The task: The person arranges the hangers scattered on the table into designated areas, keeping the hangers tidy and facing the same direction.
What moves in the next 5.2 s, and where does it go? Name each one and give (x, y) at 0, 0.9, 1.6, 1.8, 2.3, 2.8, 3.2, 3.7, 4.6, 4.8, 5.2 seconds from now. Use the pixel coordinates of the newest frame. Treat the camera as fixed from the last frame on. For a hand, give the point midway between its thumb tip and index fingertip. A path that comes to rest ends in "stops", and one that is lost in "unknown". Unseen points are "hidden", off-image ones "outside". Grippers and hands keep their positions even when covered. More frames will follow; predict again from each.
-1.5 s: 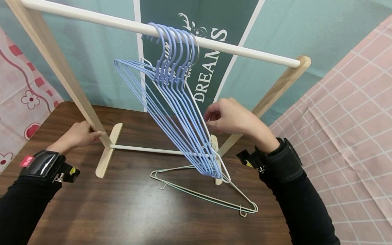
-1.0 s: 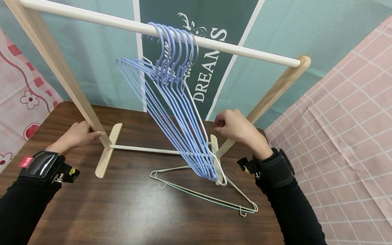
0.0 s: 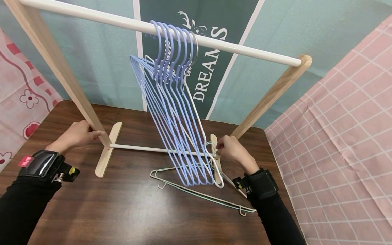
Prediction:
right hand: (222, 152) (221, 166) stops

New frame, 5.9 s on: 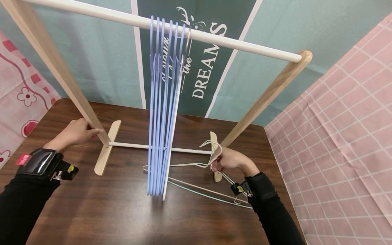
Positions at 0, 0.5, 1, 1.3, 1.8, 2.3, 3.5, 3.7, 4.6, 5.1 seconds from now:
beige hanger with small hooks: (202, 177) (201, 176) (203, 172) (205, 168) (209, 163) (212, 158) (220, 137) (221, 134) (220, 116) (219, 104)
right hand: (217, 171) (217, 173) (217, 173) (218, 168) (221, 161) (223, 156) (233, 136) (235, 132) (235, 112) (231, 98)

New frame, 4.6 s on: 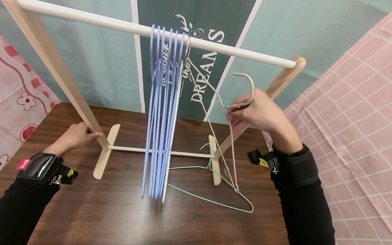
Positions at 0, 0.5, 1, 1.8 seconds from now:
beige hanger with small hooks: (219, 119) (217, 107) (213, 100) hidden
right hand: (233, 115) (228, 101) (221, 91) unknown

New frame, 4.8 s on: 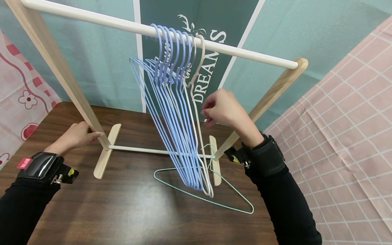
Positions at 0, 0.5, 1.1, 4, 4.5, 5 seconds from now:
right hand: (206, 114) (213, 127) (217, 142) unknown

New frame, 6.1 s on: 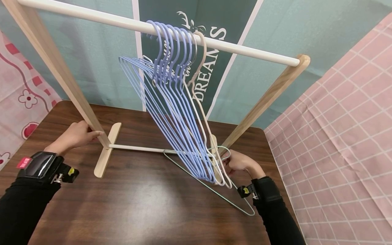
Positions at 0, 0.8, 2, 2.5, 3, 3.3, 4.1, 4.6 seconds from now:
mint green wire hanger: (214, 173) (216, 163) (220, 144) (222, 136) (224, 129) (224, 124) (228, 111) hidden
right hand: (229, 169) (229, 165) (234, 143) (235, 135) (237, 127) (235, 122) (242, 104) unknown

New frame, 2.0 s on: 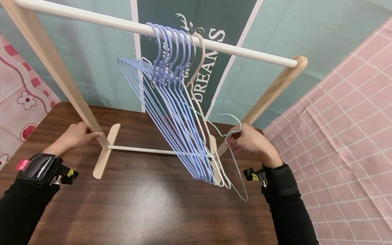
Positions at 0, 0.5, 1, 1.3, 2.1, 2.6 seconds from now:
mint green wire hanger: (219, 145) (221, 137) (223, 130) (223, 125) (227, 111) hidden
right hand: (233, 143) (234, 136) (236, 127) (234, 122) (241, 105) unknown

